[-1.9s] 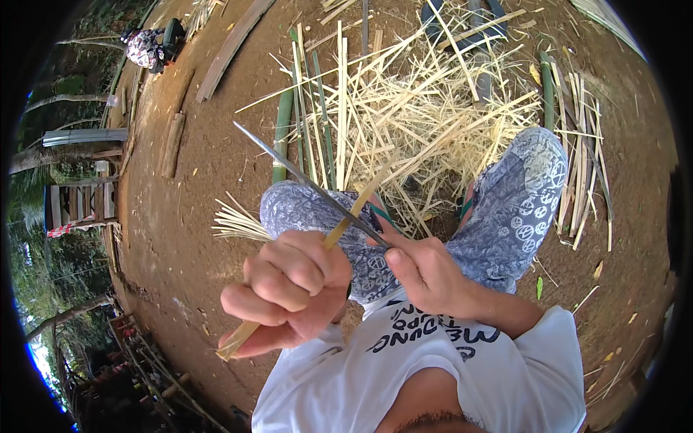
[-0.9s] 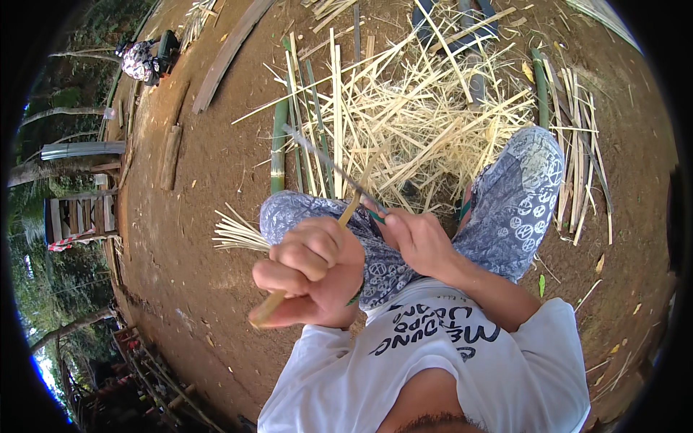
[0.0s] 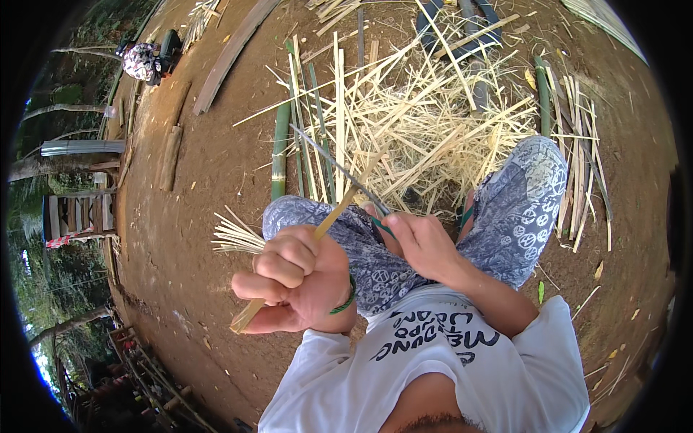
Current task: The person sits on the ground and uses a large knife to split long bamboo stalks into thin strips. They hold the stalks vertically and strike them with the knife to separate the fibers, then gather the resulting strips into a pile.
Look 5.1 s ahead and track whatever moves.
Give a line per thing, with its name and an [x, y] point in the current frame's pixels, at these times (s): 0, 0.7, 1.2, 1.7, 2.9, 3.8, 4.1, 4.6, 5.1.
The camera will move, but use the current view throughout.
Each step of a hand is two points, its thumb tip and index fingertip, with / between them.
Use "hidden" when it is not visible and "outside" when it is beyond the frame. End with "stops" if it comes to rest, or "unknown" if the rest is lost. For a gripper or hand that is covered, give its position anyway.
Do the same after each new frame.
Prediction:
machete with wooden handle: [353, 182] [375, 164] [365, 158] [359, 84] outside [335, 146] [353, 37] [344, 170] [345, 167]
long bamboo strip with green skin: [346, 201] [352, 200] [345, 203] [315, 194] [356, 78] [351, 81] [382, 93] [354, 80] [358, 99]
left hand: [241, 337]/[282, 295] [247, 342]/[286, 299] [196, 338]/[255, 338] outside/[284, 392] [346, 162]/[349, 119] [288, 143]/[361, 105] [306, 170]/[381, 135] [292, 153]/[368, 143] [282, 165]/[365, 133]
right hand: [389, 223]/[388, 226] [395, 179]/[406, 197] [390, 172]/[405, 191] [340, 121]/[350, 121] [369, 39]/[369, 8] [398, 129]/[411, 126] [425, 55]/[434, 50] [403, 150]/[414, 144] [406, 148]/[416, 141]

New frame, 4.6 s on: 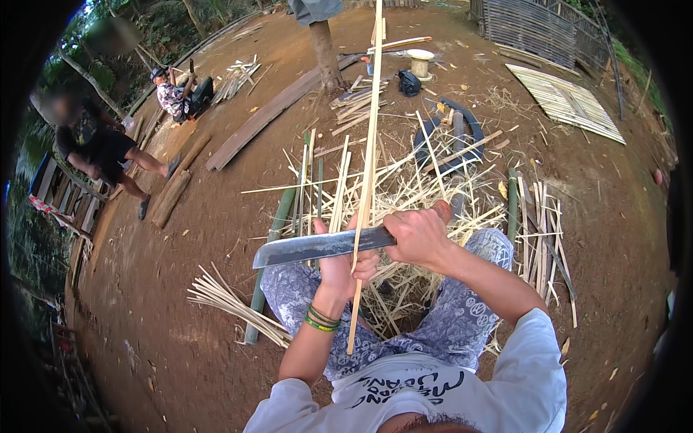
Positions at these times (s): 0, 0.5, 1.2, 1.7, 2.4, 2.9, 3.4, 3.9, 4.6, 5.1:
machete with wooden handle: [344, 242] [345, 241] [388, 139] [412, 131] [455, 98] [347, 243] [379, 198] [383, 209] [340, 256] [341, 245]
long bamboo strip with green skin: [367, 179] [368, 191] [381, 202] [372, 223] [348, 227] [362, 193] [365, 209] [366, 202] [373, 202] [372, 205]
left hand: [312, 219]/[367, 224] [305, 225]/[367, 216] [360, 284]/[363, 255] [336, 326]/[343, 303] [330, 312]/[336, 294] [335, 236]/[354, 218] [357, 236]/[359, 213] [359, 226]/[361, 204] [365, 233]/[363, 210] [372, 245]/[364, 217]
right hand: [389, 234]/[398, 231] [392, 233]/[400, 229] [437, 158]/[443, 156] [450, 140]/[456, 135] [474, 128]/[481, 132] [394, 246]/[403, 246] [403, 232]/[411, 235] [389, 245]/[397, 255] [389, 263]/[393, 259] [384, 253]/[395, 250]

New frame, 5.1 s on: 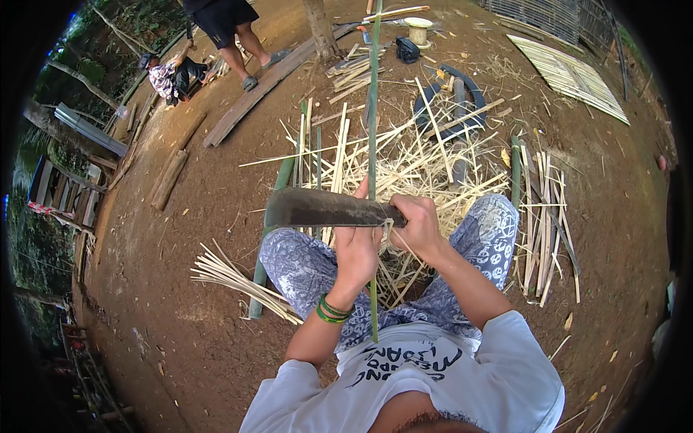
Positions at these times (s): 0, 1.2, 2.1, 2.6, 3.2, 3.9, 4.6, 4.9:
machete with wooden handle: [341, 211] [317, 193] [317, 179] [325, 196] [336, 177] [320, 169] [327, 179] [330, 178]
long bamboo strip with green skin: [371, 168] [290, 176] [286, 179] [289, 174] [286, 165] [279, 172] [280, 174] [286, 171]
left hand: [373, 210]/[364, 181] [302, 211]/[284, 175] [297, 218]/[278, 182] [307, 210]/[279, 176] [305, 206]/[282, 171] [300, 213]/[279, 183] [303, 212]/[279, 180] [309, 215]/[288, 181]
right hand: [386, 218]/[397, 216] [310, 211]/[334, 204] [303, 196]/[319, 190] [304, 215]/[320, 210] [325, 210]/[334, 210] [318, 197]/[327, 201] [318, 204]/[328, 197] [319, 195]/[326, 187]

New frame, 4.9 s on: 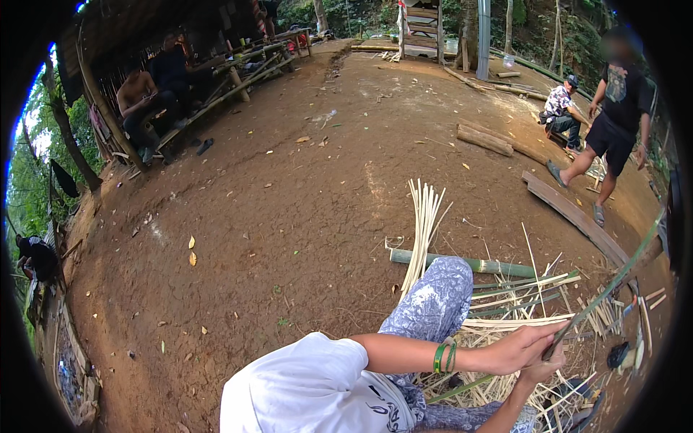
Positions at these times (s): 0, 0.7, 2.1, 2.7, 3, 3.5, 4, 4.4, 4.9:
machete with wooden handle: [557, 339] [623, 326] [613, 362] [565, 397] [567, 393] [581, 352] [525, 330] [529, 326] [551, 335]
long bamboo strip with green skin: [579, 316] [566, 361] [520, 337] [518, 304] [526, 299] [557, 302] [579, 318] [582, 320] [579, 326]
left hand: [549, 339]/[570, 317] [530, 375]/[554, 357] [457, 354]/[478, 345] [466, 332]/[472, 335] [484, 321]/[489, 327] [524, 321]/[526, 331] [548, 338]/[557, 332] [545, 345]/[559, 332] [554, 338]/[566, 330]
right hand: [546, 334]/[547, 335] [602, 329]/[593, 333] [606, 359]/[600, 369] [534, 419]/[535, 423] [556, 404]/[558, 409] [553, 372]/[547, 380] [517, 362]/[519, 368] [522, 358]/[525, 364] [528, 356]/[526, 363]

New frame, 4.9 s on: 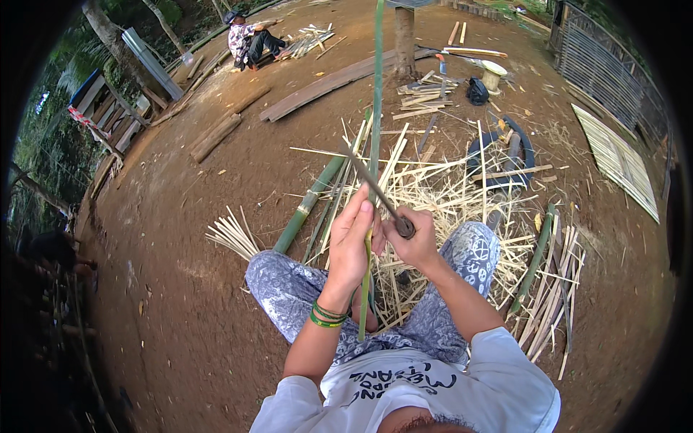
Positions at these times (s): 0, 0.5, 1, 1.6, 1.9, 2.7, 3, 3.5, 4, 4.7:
machete with wooden handle: [377, 192] [350, 220] [359, 192] [378, 121] [444, 48] [475, 51] [488, 48] [456, 103] [379, 178] [456, 55]
long bamboo strip with green skin: [375, 162] [367, 163] [385, 167] [395, 161] [411, 194] [407, 193] [409, 178] [402, 165] [415, 157] [432, 174]
left hand: [366, 203]/[372, 178] [362, 200]/[361, 179] [380, 220]/[381, 194] [379, 244]/[388, 214] [379, 282]/[391, 251] [371, 288]/[376, 262] [374, 257]/[376, 229] [388, 205]/[397, 189] [400, 207]/[410, 196] [386, 269]/[393, 238]
right hand: [384, 226]/[392, 230] [378, 237]/[388, 235] [385, 215]/[395, 215] [403, 144]/[412, 151] [428, 87]/[431, 100] [440, 84]/[434, 94] [448, 79]/[444, 90] [433, 150]/[436, 167] [413, 189]/[420, 191] [468, 92]/[473, 95]

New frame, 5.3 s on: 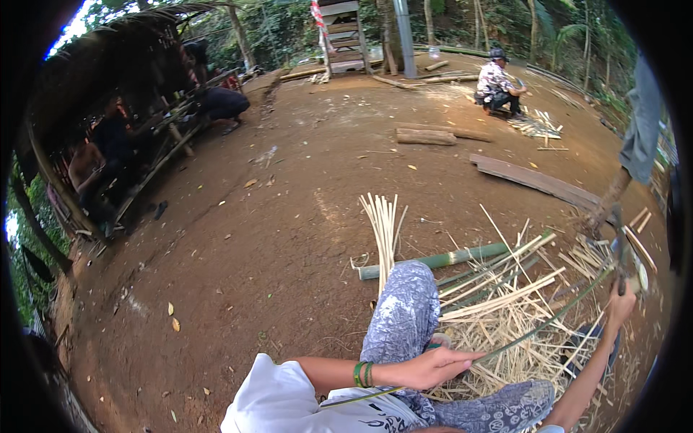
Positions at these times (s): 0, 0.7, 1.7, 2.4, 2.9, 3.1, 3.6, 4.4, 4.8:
machete with wooden handle: [620, 251] [609, 282] [610, 293] [610, 299] [608, 300] [612, 298] [613, 296] [617, 321] [602, 357]
long bamboo strip with green skin: [525, 336] [505, 332] [520, 342] [522, 355] [521, 351] [523, 352] [534, 332] [566, 310] [574, 335]
left hand: [467, 366]/[485, 352] [483, 345]/[497, 342] [487, 359]/[490, 366] [482, 381]/[495, 383] [483, 374]/[488, 380] [484, 373]/[488, 379] [495, 358]/[505, 363] [543, 333]/[551, 331] [557, 340]/[566, 346]
right hand: [618, 282]/[623, 280] [595, 293]/[587, 300] [590, 301]/[587, 304] [592, 303]/[586, 314] [593, 304]/[587, 316] [595, 305]/[589, 318] [595, 310]/[589, 321] [592, 345]/[585, 354] [591, 359]/[581, 371]

